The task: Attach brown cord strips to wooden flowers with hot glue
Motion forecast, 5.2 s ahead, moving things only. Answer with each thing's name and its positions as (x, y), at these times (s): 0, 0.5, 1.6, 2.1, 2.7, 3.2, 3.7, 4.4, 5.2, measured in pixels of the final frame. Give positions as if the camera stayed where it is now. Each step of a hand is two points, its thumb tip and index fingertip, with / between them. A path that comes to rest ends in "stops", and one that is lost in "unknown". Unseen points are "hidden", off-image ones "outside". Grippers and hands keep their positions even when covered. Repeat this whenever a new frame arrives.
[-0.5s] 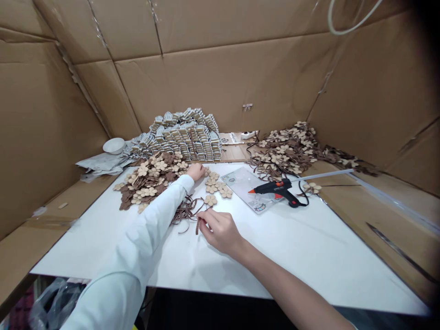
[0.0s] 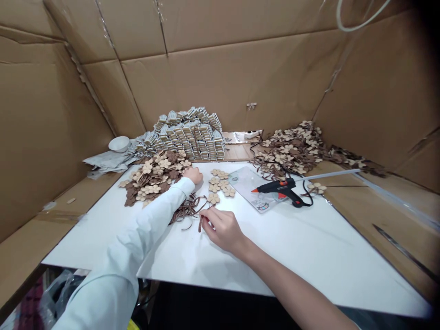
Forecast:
light wooden flower: hidden hidden (174, 185) (187, 177) (203, 181) (203, 181) hidden hidden hidden
light wooden flower: hidden hidden hidden hidden hidden (184, 176) (203, 170) (207, 174) (207, 174)
light wooden flower: hidden hidden hidden hidden hidden hidden hidden (185, 163) (199, 169)

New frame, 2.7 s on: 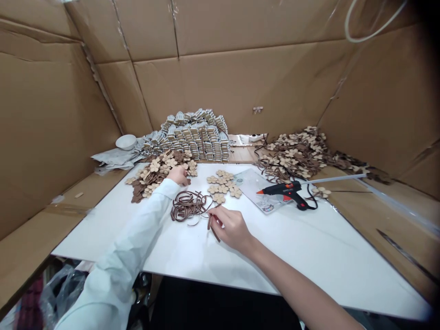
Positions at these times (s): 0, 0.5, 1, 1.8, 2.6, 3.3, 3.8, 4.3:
light wooden flower: hidden (192, 174) (210, 170) (214, 173) (214, 173) hidden hidden hidden
light wooden flower: hidden hidden hidden (191, 162) (204, 169) (211, 170) stops
left hand: (188, 185)/(187, 178) (192, 178)/(190, 180) (210, 170)/(209, 172) (194, 161)/(189, 163) (204, 172)/(201, 171) (200, 179)/(201, 178) (202, 177)/(208, 178) unknown

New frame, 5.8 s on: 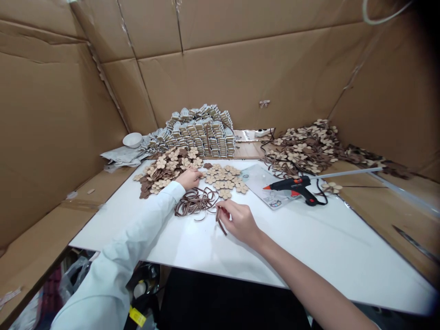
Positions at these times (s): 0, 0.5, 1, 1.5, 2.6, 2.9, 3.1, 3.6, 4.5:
short brown cord strips: (220, 220) (221, 218) (220, 216) (219, 216) (243, 188) (237, 198) (235, 195) (231, 190) (234, 189)
light wooden flower: (203, 174) (212, 170) hidden hidden hidden hidden hidden hidden hidden
left hand: (198, 178)/(203, 177) (210, 163)/(208, 163) (207, 159)/(206, 160) (205, 162)/(204, 161) (243, 187)/(243, 191) (239, 186)/(241, 183) (235, 180)/(239, 179) (233, 179)/(231, 175) (234, 182)/(231, 178)
right hand: (223, 209)/(217, 209) (222, 207)/(217, 207) (222, 207)/(216, 207) (221, 207)/(215, 207) (244, 186)/(240, 183) (242, 188)/(235, 185) (242, 189)/(235, 185) (248, 190)/(239, 187) (228, 196)/(229, 202)

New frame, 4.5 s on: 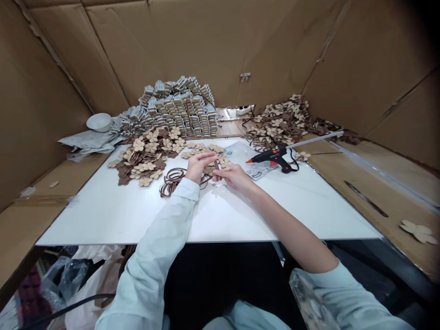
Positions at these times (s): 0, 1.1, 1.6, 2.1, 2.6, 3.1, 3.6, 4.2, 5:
black and orange hot glue gun: (272, 156) (272, 156) (272, 155) (262, 159) (263, 160) (261, 161) (260, 162) (257, 164) (255, 166)
short brown cord strips: (218, 165) (212, 167) (198, 163) hidden hidden hidden hidden hidden hidden
light wooden flower: (214, 174) (226, 184) (226, 184) (226, 184) (227, 179) (228, 180) stops
left hand: (218, 158)/(215, 155) (213, 160)/(212, 153) (197, 154)/(197, 147) (228, 177)/(224, 171) (229, 185)/(219, 178) (231, 188)/(224, 179) (231, 185)/(223, 179) (233, 187)/(226, 181) (233, 187)/(226, 181)
right hand: (213, 171)/(214, 177) (245, 177)/(246, 181) (271, 159)/(275, 159) (264, 167)/(263, 161) (262, 166)/(266, 162) (262, 168)/(266, 161) (262, 169)/(264, 161) (256, 172)/(261, 163) (255, 173)/(259, 166)

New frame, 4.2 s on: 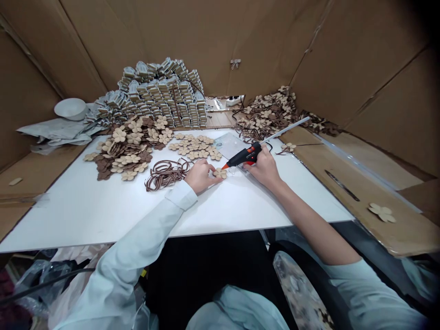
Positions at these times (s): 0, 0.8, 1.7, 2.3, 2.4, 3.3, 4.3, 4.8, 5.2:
black and orange hot glue gun: (246, 155) (244, 157) (244, 157) (275, 143) (271, 142) (261, 145) stops
short brown cord strips: hidden hidden hidden hidden hidden (196, 169) (210, 161) (210, 165) (211, 166)
left hand: (223, 179)/(216, 173) (223, 179)/(215, 173) (222, 179)/(215, 172) (220, 176)/(213, 170) (219, 175)/(212, 169) (189, 146)/(193, 142) (215, 160)/(219, 154) (215, 161)/(216, 163) (218, 161)/(218, 165)
right hand: (245, 163)/(249, 154) (244, 164)/(248, 157) (244, 164)/(248, 158) (267, 148)/(278, 142) (263, 147)/(275, 141) (268, 151)/(275, 142) (213, 150)/(213, 152) (214, 154)/(214, 156) (214, 155)/(214, 154)

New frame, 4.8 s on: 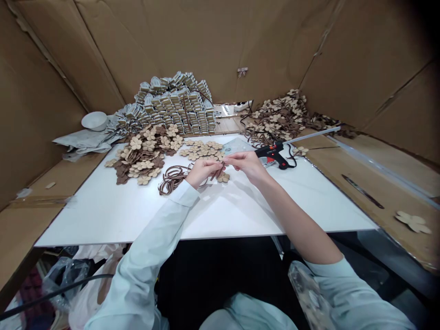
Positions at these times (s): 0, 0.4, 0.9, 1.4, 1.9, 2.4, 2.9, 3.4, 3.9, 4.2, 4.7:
short brown cord strips: (221, 170) (222, 171) (223, 173) (225, 178) (223, 176) (223, 172) (222, 169) (222, 170) (219, 177) (218, 172) (222, 172)
left hand: (225, 166)/(226, 168) (228, 166)/(228, 170) (229, 166)/(229, 172) (233, 174)/(232, 177) (228, 168)/(226, 167) (231, 172)/(230, 173) (226, 166)/(226, 169) (226, 172)/(226, 167) (223, 163)/(221, 164) (219, 158)/(217, 159) (219, 159)/(218, 161)
right hand: (225, 160)/(224, 161) (224, 160)/(224, 159) (223, 160)/(223, 161) (222, 162)/(224, 164) (226, 165)/(223, 164) (224, 161)/(225, 162) (220, 163)/(218, 165) (222, 163)/(221, 165) (217, 170)/(216, 173) (216, 171)/(217, 174) (217, 167)/(218, 170)

